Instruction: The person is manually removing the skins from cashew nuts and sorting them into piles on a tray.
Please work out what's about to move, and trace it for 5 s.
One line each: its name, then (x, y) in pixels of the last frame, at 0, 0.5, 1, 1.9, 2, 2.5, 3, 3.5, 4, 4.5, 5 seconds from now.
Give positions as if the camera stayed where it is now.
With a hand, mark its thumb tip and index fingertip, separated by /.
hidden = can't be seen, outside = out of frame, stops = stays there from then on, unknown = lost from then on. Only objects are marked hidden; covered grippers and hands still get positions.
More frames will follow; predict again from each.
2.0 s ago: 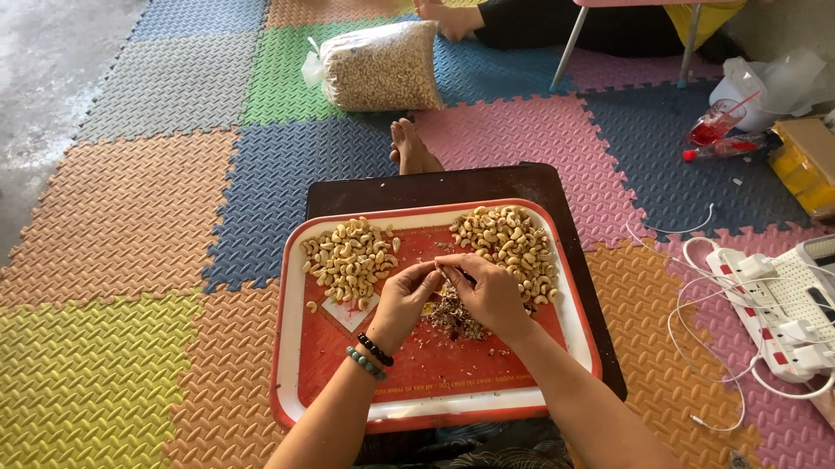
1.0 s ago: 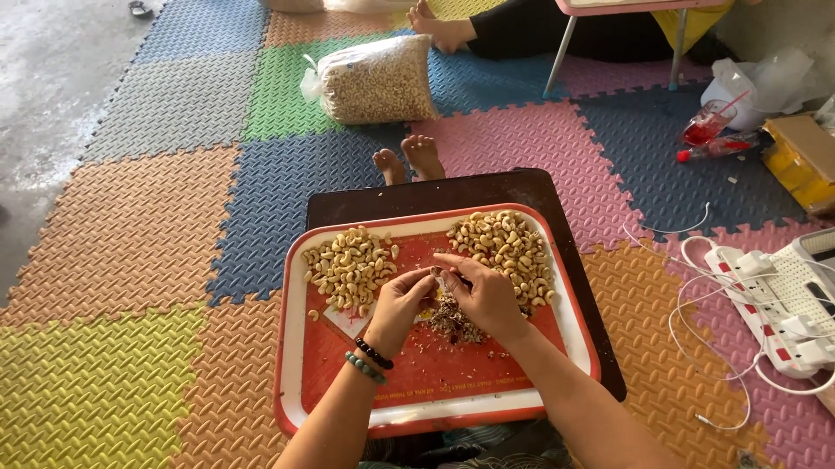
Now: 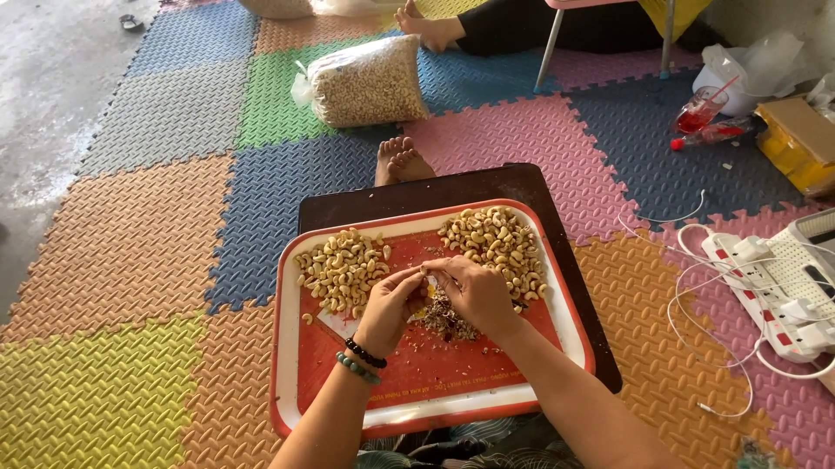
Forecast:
left hand: (420, 275)/(427, 267) (422, 277)/(426, 269) (423, 276)/(427, 268) (410, 268)/(418, 261) (409, 269)/(417, 261) (408, 268)/(413, 259) (414, 272)/(417, 258) (416, 272)/(420, 261) (421, 275)/(423, 261) (408, 266)/(413, 255) (408, 265)/(414, 257)

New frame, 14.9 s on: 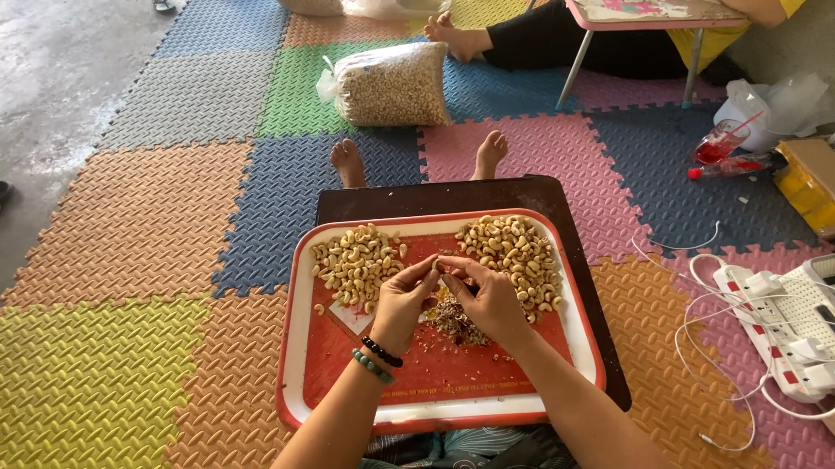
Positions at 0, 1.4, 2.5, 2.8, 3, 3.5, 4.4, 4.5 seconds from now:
small black-handled peeling knife: (467, 280) (532, 282) (472, 281) stops
left hand: (436, 273)/(434, 258) (474, 308)/(474, 284) (436, 273)/(439, 260) (436, 276)/(441, 264) (437, 276)/(439, 265) (438, 274)/(440, 264) (441, 277)/(435, 272) (441, 277)/(435, 272)
right hand: (443, 278)/(436, 262) (481, 263)/(480, 226) (444, 280)/(437, 261) (443, 278)/(436, 266) (454, 279)/(444, 268) (453, 267)/(446, 256) (445, 275)/(439, 263) (448, 272)/(440, 262)

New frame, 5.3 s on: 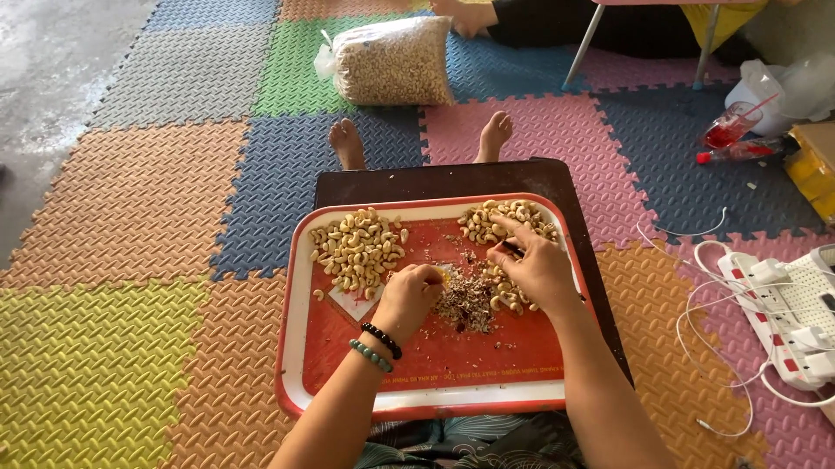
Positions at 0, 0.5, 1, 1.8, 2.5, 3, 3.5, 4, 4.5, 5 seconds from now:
small black-handled peeling knife: (515, 250) (516, 266) (471, 268) (501, 264) (491, 259) (473, 268) stops
cashew nut: (441, 275) (432, 255) (434, 252) (387, 235) hidden hidden hidden hidden hidden hidden
left hand: (443, 289)/(442, 281) (427, 260)/(431, 255) (430, 252)/(430, 251) (389, 238)/(383, 237) (439, 259)/(442, 244) (442, 260)/(440, 246) (440, 259)/(442, 252) (433, 254)/(440, 250) (433, 257)/(443, 253) (435, 259)/(445, 257)
right hand: (491, 256)/(495, 220) (489, 272)/(478, 239) (447, 263)/(437, 248) (475, 273)/(465, 235) (471, 251)/(464, 223) (449, 265)/(442, 246) (457, 262)/(445, 248) (448, 265)/(439, 246) (452, 257)/(445, 245) (454, 259)/(447, 250)

